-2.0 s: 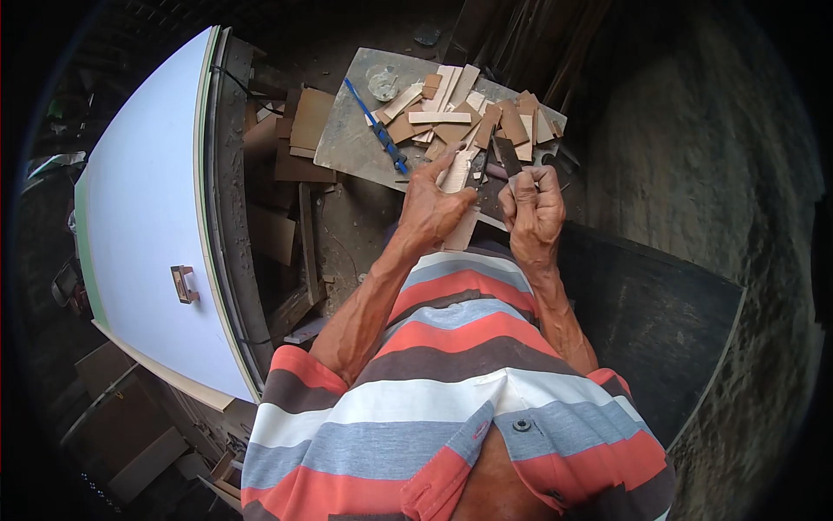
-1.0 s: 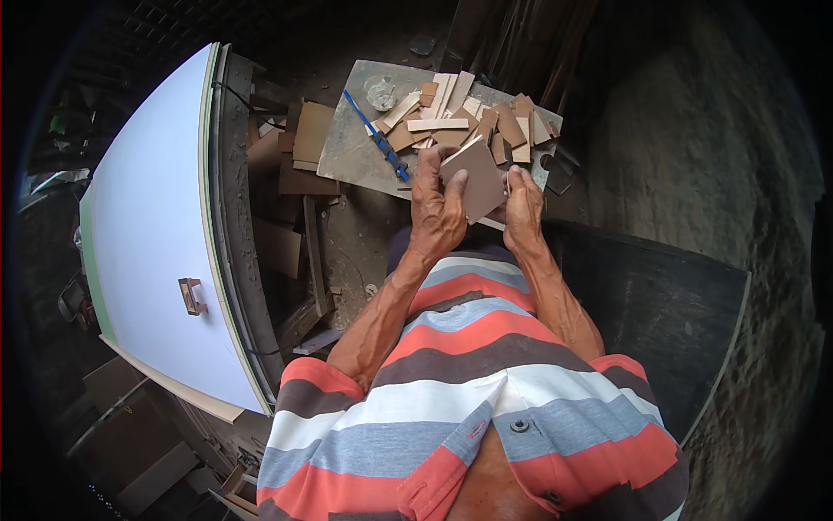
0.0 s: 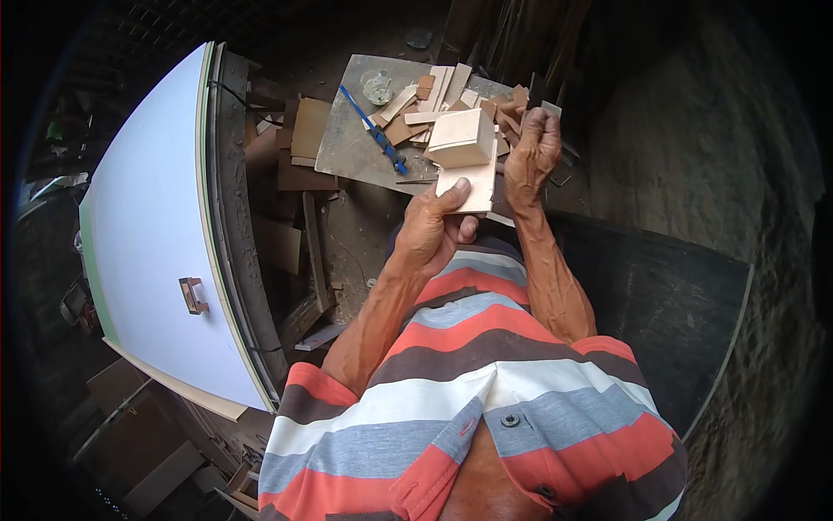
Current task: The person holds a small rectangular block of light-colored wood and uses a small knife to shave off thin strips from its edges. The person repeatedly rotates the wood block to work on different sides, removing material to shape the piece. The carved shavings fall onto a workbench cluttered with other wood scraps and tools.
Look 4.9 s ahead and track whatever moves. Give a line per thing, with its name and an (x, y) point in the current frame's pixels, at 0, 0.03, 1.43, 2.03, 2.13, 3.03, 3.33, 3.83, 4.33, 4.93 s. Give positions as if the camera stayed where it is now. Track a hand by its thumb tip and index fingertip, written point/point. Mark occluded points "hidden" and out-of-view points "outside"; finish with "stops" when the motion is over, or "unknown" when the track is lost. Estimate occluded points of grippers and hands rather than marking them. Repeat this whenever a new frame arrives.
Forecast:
light wooden block model with flat base: (463, 156) (453, 152) (423, 134) (426, 137) (425, 139) (431, 142) (427, 135) (421, 137) (431, 140) (424, 143)
small flat-bladed knife: (536, 95) (537, 97) (484, 182) (478, 186) (481, 189) (471, 175) (482, 160) (480, 170) (470, 176) (478, 181)
left hand: (468, 183)/(477, 185) (461, 178)/(469, 179) (430, 159)/(441, 156) (433, 166)/(444, 163) (434, 166)/(443, 163) (438, 165)/(447, 167) (430, 159)/(441, 162) (426, 159)/(437, 162) (437, 162)/(445, 163) (427, 165)/(436, 172)
right hand: (535, 112)/(515, 117) (532, 118)/(515, 123) (497, 186)/(500, 192) (486, 193)/(492, 202) (486, 192)/(492, 202) (482, 183)/(488, 193) (496, 171)/(502, 181) (483, 180)/(490, 191) stops

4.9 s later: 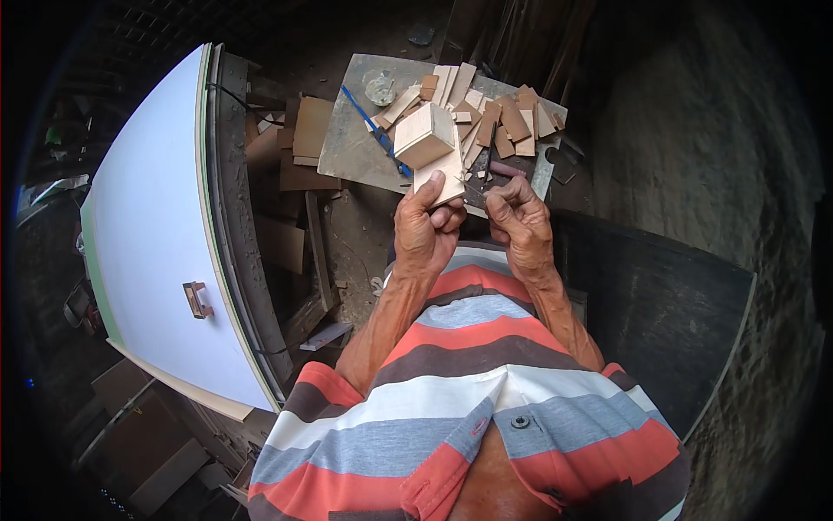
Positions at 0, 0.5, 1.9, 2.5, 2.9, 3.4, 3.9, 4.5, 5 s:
light wooden block model with flat base: (431, 151) (429, 146) (432, 144) (441, 149) (454, 152) (475, 150) (479, 143) (494, 141) (458, 128)
small flat-bladed knife: (485, 191) (481, 188) (497, 163) (475, 190) (479, 196) (484, 198) (491, 192) (485, 196) (482, 187)
left hand: (434, 174)/(443, 181) (441, 171)/(449, 177) (439, 171)/(450, 170) (436, 177)/(449, 187) (444, 176)/(452, 188) (461, 171)/(461, 179) (467, 170)/(466, 174) (474, 154)/(482, 145) (449, 153)/(456, 160)
right hand: (489, 195)/(495, 204) (488, 194)/(495, 206) (507, 178)/(506, 187) (490, 192)/(482, 201) (490, 203)/(483, 213) (497, 205)/(490, 212) (500, 199)/(493, 205) (503, 201)/(498, 201) (497, 200)/(493, 196)

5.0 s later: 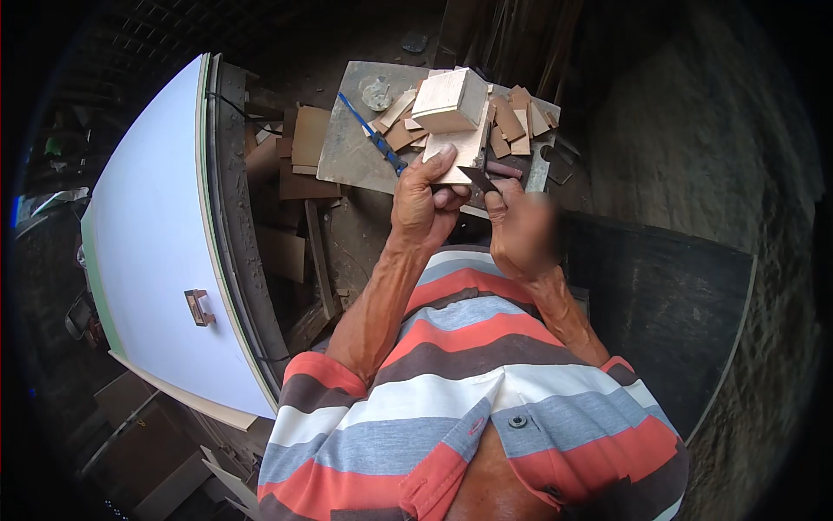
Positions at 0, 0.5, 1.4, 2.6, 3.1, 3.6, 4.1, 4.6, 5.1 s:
light wooden block model with flat base: (453, 124) (449, 129) (449, 114) (426, 112) (433, 101) (435, 108) (434, 102) (440, 101) (439, 97)
small flat-bladed knife: (479, 180) (474, 172) (493, 165) (467, 162) (503, 139) (478, 140) (467, 144) (477, 133) (497, 125)
left hand: (445, 148)/(452, 155) (437, 157)/(443, 165) (438, 137)/(447, 151) (424, 137)/(433, 148) (436, 128)/(448, 130) (432, 135)/(447, 141) (430, 128)/(442, 134) stops
right hand: (494, 191)/(490, 188) (484, 184)/(481, 202) (487, 176)/(485, 171) (484, 175)/(482, 169) (512, 153)/(497, 151) (486, 137)/(485, 149) (477, 143)/(476, 160) (486, 131)/(489, 141) (492, 131)/(485, 152)

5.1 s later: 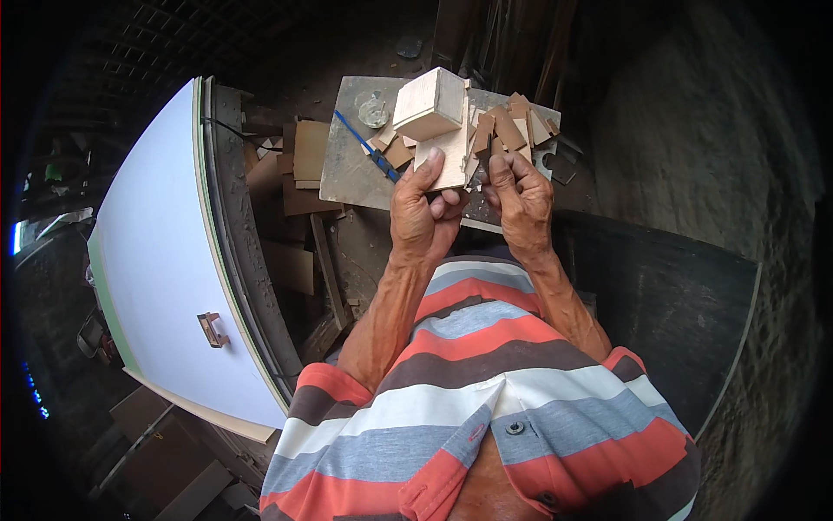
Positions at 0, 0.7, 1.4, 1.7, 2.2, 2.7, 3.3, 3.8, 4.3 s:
light wooden block model with flat base: (435, 124) (461, 184) (448, 194) (444, 191) (446, 190) (454, 215) (459, 228) (456, 231) (450, 226)
small flat-bladed knife: (496, 150) (493, 163) (469, 158) (470, 159) (479, 161) (477, 152) (474, 164) (471, 176) (481, 156)
left hand: (432, 152)/(443, 158) (428, 172)/(420, 168) (429, 160)/(424, 152) (436, 159)/(426, 155) (448, 168)/(432, 161) (426, 161)/(433, 145) (438, 163)/(450, 160) (440, 163)/(452, 161) (435, 158)/(448, 156)
right hand: (491, 158)/(485, 177) (479, 178)/(482, 168) (482, 169)/(488, 179) (483, 169)/(489, 181) (490, 162)/(496, 173) (485, 164)/(479, 165) (486, 166)/(488, 174) (482, 176)/(486, 192) (485, 161)/(487, 170)

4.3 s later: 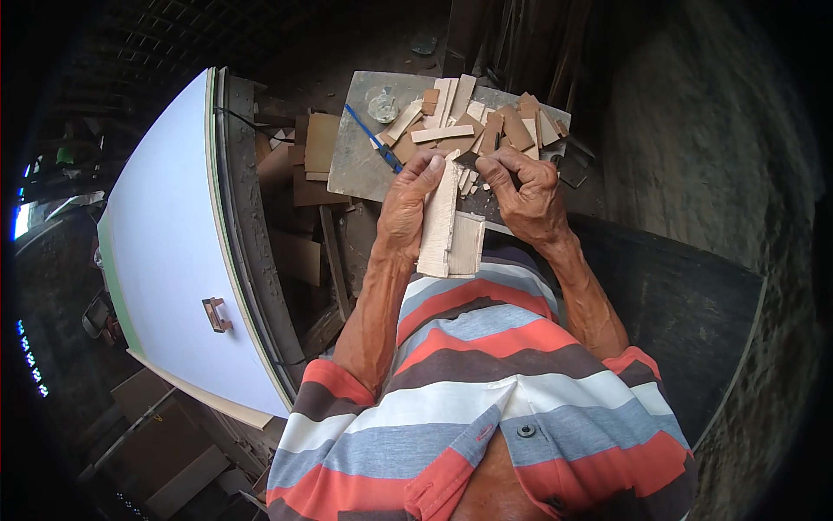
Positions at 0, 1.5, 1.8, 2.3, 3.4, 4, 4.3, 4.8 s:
light wooden block model with flat base: (448, 224) (445, 208) (451, 208) (442, 165) (423, 161) (428, 156) (419, 151) (382, 167)
small flat-bladed knife: (480, 156) (507, 143) (500, 135) (494, 156) (470, 184) (482, 173) (455, 184) (500, 181)
left hand: (435, 157)/(449, 155) (444, 174)/(409, 134) (437, 174)/(418, 144) (458, 228)/(459, 222) (431, 184)/(444, 178) (429, 179)/(438, 189) (420, 176)/(433, 174) (389, 187)/(399, 171)
right hand: (484, 161)/(487, 170) (494, 161)/(497, 158) (480, 160)/(483, 155) (478, 174)/(474, 183) (479, 189)/(480, 197) (483, 183)/(482, 206) (465, 190)/(469, 205) (496, 181)/(498, 181)

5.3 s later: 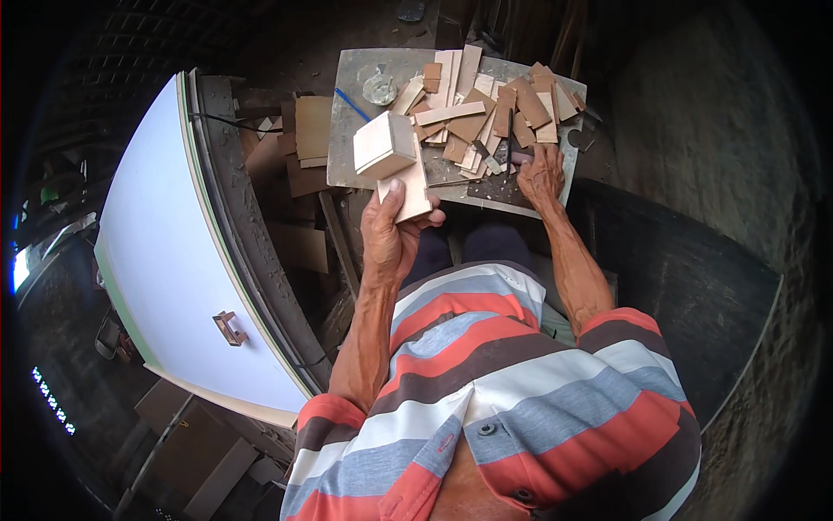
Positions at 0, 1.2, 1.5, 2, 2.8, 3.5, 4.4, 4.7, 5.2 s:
light wooden block model with flat base: (393, 162) (428, 104) (443, 110) (461, 120) (450, 111) (432, 151) (458, 273) (462, 252) (434, 245)
dark reddish sandpaper roll: (522, 158) (487, 132) (481, 136) (512, 85) (511, 141) (537, 131) (526, 201) (534, 149) (527, 153)
left hand: (394, 182)/(410, 172) (420, 128)/(436, 123) (438, 135)/(450, 138) (452, 148)/(458, 128) (451, 138)/(456, 116) (464, 161)/(440, 133) (416, 254)/(478, 224) (467, 249)/(488, 223) (422, 221)/(450, 224)
right hand: (527, 161)/(532, 146) (495, 151)/(492, 139) (491, 153)/(493, 149) (516, 105)/(519, 96) (506, 158)/(509, 150) (520, 144)/(508, 140) (506, 228)/(509, 221) (531, 168)/(529, 163) (525, 152)/(530, 148)

